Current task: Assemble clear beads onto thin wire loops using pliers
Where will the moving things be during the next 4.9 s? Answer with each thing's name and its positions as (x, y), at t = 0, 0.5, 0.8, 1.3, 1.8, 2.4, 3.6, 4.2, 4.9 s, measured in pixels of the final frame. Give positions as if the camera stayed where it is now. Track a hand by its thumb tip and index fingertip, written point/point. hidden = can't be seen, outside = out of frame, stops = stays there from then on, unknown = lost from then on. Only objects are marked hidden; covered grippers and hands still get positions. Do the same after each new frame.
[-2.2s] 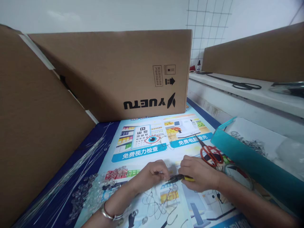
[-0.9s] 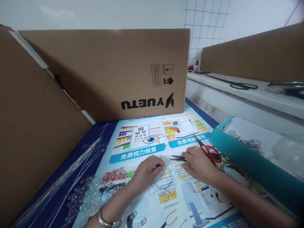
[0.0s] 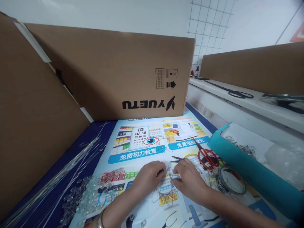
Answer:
flower-shaped wire loop frame: (166, 181) (167, 180) (166, 182) (167, 182) (168, 183) (170, 182) (167, 185) (167, 186) (165, 187)
left hand: (162, 172)/(165, 175) (158, 175)/(165, 177) (159, 176)/(165, 178) (163, 180)/(165, 177) (163, 181)/(163, 180) (161, 182)/(165, 183) (165, 174)/(172, 175) (167, 175)/(170, 179) (165, 176)/(170, 178)
right hand: (174, 180)/(175, 174) (174, 174)/(172, 177) (174, 177)/(170, 176) (176, 175)/(175, 174) (177, 174)/(176, 179) (176, 175)/(176, 179) (174, 174)/(172, 181) (175, 176)/(170, 181) (167, 194)/(169, 179)

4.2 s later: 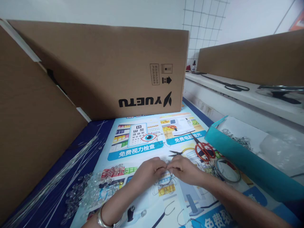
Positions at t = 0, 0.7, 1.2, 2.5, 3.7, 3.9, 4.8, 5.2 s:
left hand: (164, 168)/(167, 172) (163, 169)/(168, 171) (162, 170)/(167, 171) (150, 193)/(160, 174) (160, 175)/(164, 179) (159, 174)/(164, 178) (158, 176)/(160, 178) (156, 177)/(160, 178)
right hand: (172, 169)/(168, 174) (165, 186)/(166, 172) (159, 186)/(166, 171) (166, 186)/(166, 177) (173, 184)/(169, 180) (174, 183)/(168, 180) (171, 179)/(170, 180) (171, 179)/(170, 180)

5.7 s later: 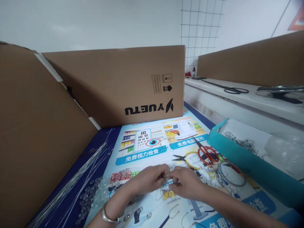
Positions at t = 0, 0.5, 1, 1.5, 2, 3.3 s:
flower-shaped wire loop frame: (167, 184) (167, 184) (168, 182) (168, 182) (167, 181) (167, 172)
left hand: (160, 180)/(167, 178) (163, 179)/(168, 179) (160, 177)/(166, 178) (160, 177)/(165, 178) (160, 177)/(165, 178) (156, 171)/(160, 171)
right hand: (173, 186)/(173, 184) (173, 184)/(174, 184) (176, 175)/(173, 168) (176, 191)/(171, 170) (178, 174)/(174, 166) (183, 169)/(177, 167)

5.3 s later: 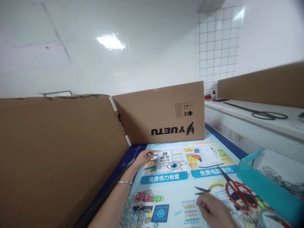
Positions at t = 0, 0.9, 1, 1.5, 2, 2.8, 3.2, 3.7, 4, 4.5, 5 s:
flower-shaped wire loop frame: hidden (184, 175) (185, 178) (185, 194) (184, 207) (183, 208) (183, 209) (183, 210) (181, 205) (182, 201) (183, 202)
right hand: (204, 207)/(200, 208) (208, 206)/(202, 205) (209, 204)/(203, 203) (209, 200)/(205, 197) (206, 199)/(204, 196) (198, 197)/(197, 196) (196, 197)/(198, 200) (200, 193)/(200, 196) (221, 207)/(220, 212) outside (221, 207)/(222, 212)

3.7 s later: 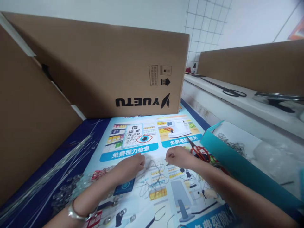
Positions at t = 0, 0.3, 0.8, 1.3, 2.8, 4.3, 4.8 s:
flower-shaped wire loop frame: (152, 176) (150, 172) (151, 169) (152, 170) (148, 163) (149, 150) (153, 169)
left hand: (141, 165)/(141, 168) (140, 162)/(139, 164) (141, 161)/(141, 162) (142, 162)/(143, 163) (145, 148)/(145, 149) (146, 141)/(146, 142) (145, 166)/(148, 170)
right hand: (170, 160)/(169, 162) (186, 168)/(185, 172) (196, 180)/(196, 185) (186, 169)/(187, 172) (156, 155)/(159, 155) (156, 148)/(158, 147) (165, 163)/(160, 166)

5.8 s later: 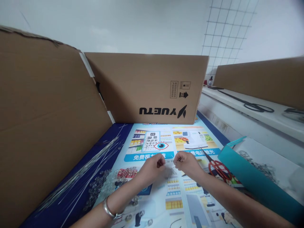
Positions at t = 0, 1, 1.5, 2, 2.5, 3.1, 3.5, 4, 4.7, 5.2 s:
flower-shaped wire loop frame: (170, 169) (170, 182) (172, 185) (171, 185) (172, 187) (171, 186) (171, 188) (168, 191) (166, 187) (165, 187)
left hand: (163, 167)/(164, 166) (163, 194)/(166, 194) (161, 203)/(169, 199) (159, 206)/(171, 199) (155, 213)/(168, 198) (160, 223)/(168, 203) (159, 227)/(170, 210) (155, 205)/(166, 191) (157, 201)/(163, 189) (158, 204)/(162, 189)
right hand: (178, 164)/(176, 164) (182, 190)/(177, 194) (185, 194)/(181, 194) (184, 194)/(176, 192) (187, 210)/(180, 200) (186, 206)/(178, 198) (185, 208)/(177, 198) (181, 202)/(170, 191) (173, 196)/(167, 185) (173, 201)/(168, 188)

